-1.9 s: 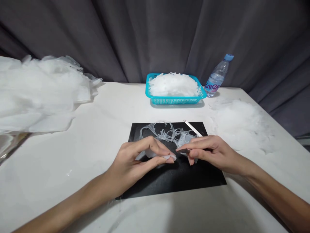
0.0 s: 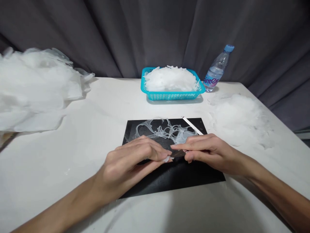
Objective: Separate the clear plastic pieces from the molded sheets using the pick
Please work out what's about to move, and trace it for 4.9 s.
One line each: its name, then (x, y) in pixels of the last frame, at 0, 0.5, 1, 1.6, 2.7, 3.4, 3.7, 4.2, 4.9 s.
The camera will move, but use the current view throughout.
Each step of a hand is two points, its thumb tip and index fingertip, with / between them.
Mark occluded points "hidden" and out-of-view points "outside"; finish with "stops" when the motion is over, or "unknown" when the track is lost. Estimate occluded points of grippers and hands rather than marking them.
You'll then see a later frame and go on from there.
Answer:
pink-handled thread snips: (184, 153) (184, 152) (183, 151) (181, 144) (179, 152) stops
clear molded plastic piece: (166, 159) (155, 159) (153, 160) (157, 155) (156, 151) (160, 154) stops
left hand: (162, 161)/(173, 163) (166, 162)/(163, 165) (164, 160)/(160, 164) (161, 154)/(161, 156) (162, 157)/(157, 153) (163, 158)/(166, 153) (161, 159)/(166, 153) (162, 157)/(168, 153) (163, 161)/(165, 155)
right hand: (185, 157)/(171, 150) (184, 157)/(170, 144) (185, 156)/(170, 143) (175, 150)/(172, 157) (181, 156)/(170, 159) (183, 158)/(172, 140) (183, 158)/(171, 140) (182, 157)/(171, 140) (184, 158)/(175, 138)

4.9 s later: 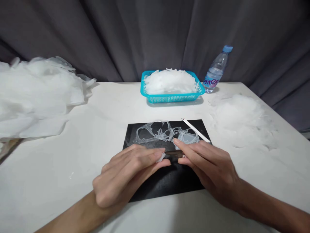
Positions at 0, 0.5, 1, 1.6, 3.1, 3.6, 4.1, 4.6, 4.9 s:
pink-handled thread snips: (181, 154) (181, 154) (181, 155) (181, 155) (181, 156) (185, 151) (181, 155) (184, 140) (187, 133)
clear molded plastic piece: (160, 157) (154, 161) (152, 162) (153, 162) (150, 164) (150, 163) (150, 163) (149, 161) (153, 158)
left hand: (163, 165)/(165, 160) (166, 164)/(162, 160) (166, 165)/(160, 159) (165, 163)/(165, 157) (167, 169)/(162, 160) (166, 168)/(163, 159) (166, 166)/(163, 158) (165, 167)/(160, 157) (167, 159)/(157, 156)
right hand: (185, 161)/(175, 141) (185, 160)/(175, 141) (185, 159)/(176, 142) (184, 162)/(172, 143) (185, 163)/(177, 142) (188, 158)/(175, 142) (183, 162)/(171, 145) (186, 147)/(177, 135) (184, 137)/(179, 127)

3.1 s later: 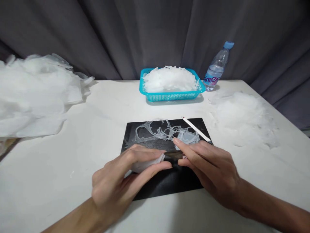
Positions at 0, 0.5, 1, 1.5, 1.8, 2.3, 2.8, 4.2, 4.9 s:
pink-handled thread snips: (181, 155) (185, 150) (181, 154) (184, 139) (187, 132) stops
clear molded plastic piece: (149, 163) (148, 162) (149, 163) (148, 161) (152, 157) (162, 161) (163, 165) (166, 175) (164, 174)
left hand: (166, 168)/(161, 159) (166, 168)/(162, 158) (166, 165)/(162, 157) (164, 166)/(160, 156) (167, 158)/(156, 155) (170, 155)/(159, 153) (169, 161)/(167, 162) (174, 167)/(169, 170) (172, 162)/(171, 163)
right hand: (185, 162)/(176, 141) (188, 157)/(174, 141) (183, 161)/(171, 144) (186, 145)/(176, 133) (184, 135)/(179, 126) (184, 136)/(180, 127) (176, 155)/(177, 159) (180, 158)/(181, 161) (178, 156)/(179, 160)

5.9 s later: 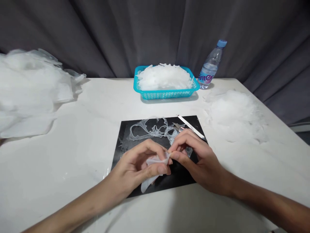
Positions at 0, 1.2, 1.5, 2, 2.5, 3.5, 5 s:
pink-handled thread snips: (181, 127) (181, 130) (184, 130) (184, 133) (191, 128) (176, 154) (177, 160)
clear molded plastic piece: (155, 170) (153, 170) (159, 157) (162, 154) (162, 156) (161, 155) (168, 156)
left hand: (167, 167)/(163, 165) (164, 165)/(161, 166) (160, 154)/(160, 144) (158, 155)/(155, 154) (159, 156)/(154, 157) (160, 150)/(162, 151) (159, 164)/(166, 166)
right hand: (172, 152)/(173, 157) (183, 131)/(185, 132) (183, 133)/(185, 132) (181, 134)/(182, 131) (184, 126)/(184, 130) (179, 159)/(168, 149) (182, 165)/(171, 151)

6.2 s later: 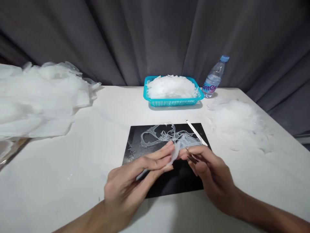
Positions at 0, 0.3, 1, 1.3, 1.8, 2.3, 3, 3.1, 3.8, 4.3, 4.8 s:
pink-handled thread snips: (193, 157) (190, 161) (199, 154) (201, 164) (202, 160) (199, 158) (199, 120) stops
flat white pick: (197, 133) (197, 133) (197, 133) (197, 133) (197, 133) (197, 133) (197, 133) (197, 133) (197, 133) (197, 133) (190, 130)
clear molded plastic piece: (173, 154) (170, 156) (160, 164) (160, 165) (162, 165) (164, 165) (163, 156) (163, 154) (182, 141) (189, 77) hidden
clear molded sheet with stringy edges: (187, 141) (187, 141) (187, 141) (187, 141) (187, 141) (187, 141) (187, 141) (187, 141) (187, 141) (187, 141) (168, 147)
left hand: (163, 169)/(170, 171) (166, 172)/(177, 172) (170, 172)/(172, 170) (168, 171)/(172, 170) (171, 172)/(172, 169) (172, 171)/(175, 167) (162, 158)/(163, 158) (162, 155)/(163, 151) (171, 165)/(176, 148) (172, 166)/(177, 152) (159, 145)/(151, 146)
right hand: (195, 165)/(184, 159) (191, 162)/(178, 163) (183, 168)/(179, 163) (176, 175)/(182, 175) (179, 167)/(181, 171) (178, 164)/(182, 165) (197, 121)/(194, 115) (194, 121)/(193, 118) (185, 136)/(183, 138) (190, 72)/(190, 80) (189, 136)/(192, 133)

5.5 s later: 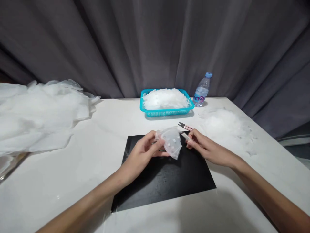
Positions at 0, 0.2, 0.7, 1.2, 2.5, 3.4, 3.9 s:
flat white pick: (187, 138) (186, 144) (181, 144) (183, 140) (178, 149) (184, 156) (177, 164)
clear molded sheet with stringy edges: (170, 141) (168, 156) (167, 153) (169, 146) (165, 157) (164, 153) (160, 151)
left hand: (166, 143)/(164, 148) (170, 162)/(166, 167) (160, 161)/(162, 174) (165, 147)/(159, 135) (168, 149)/(164, 159) (162, 146)/(161, 149) (158, 140)/(154, 138)
right hand: (188, 142)/(190, 146) (179, 146)/(180, 146) (177, 147)/(180, 149) (184, 144)/(175, 140) (175, 148)/(175, 153) (176, 159)/(180, 159) (172, 160)/(171, 161)

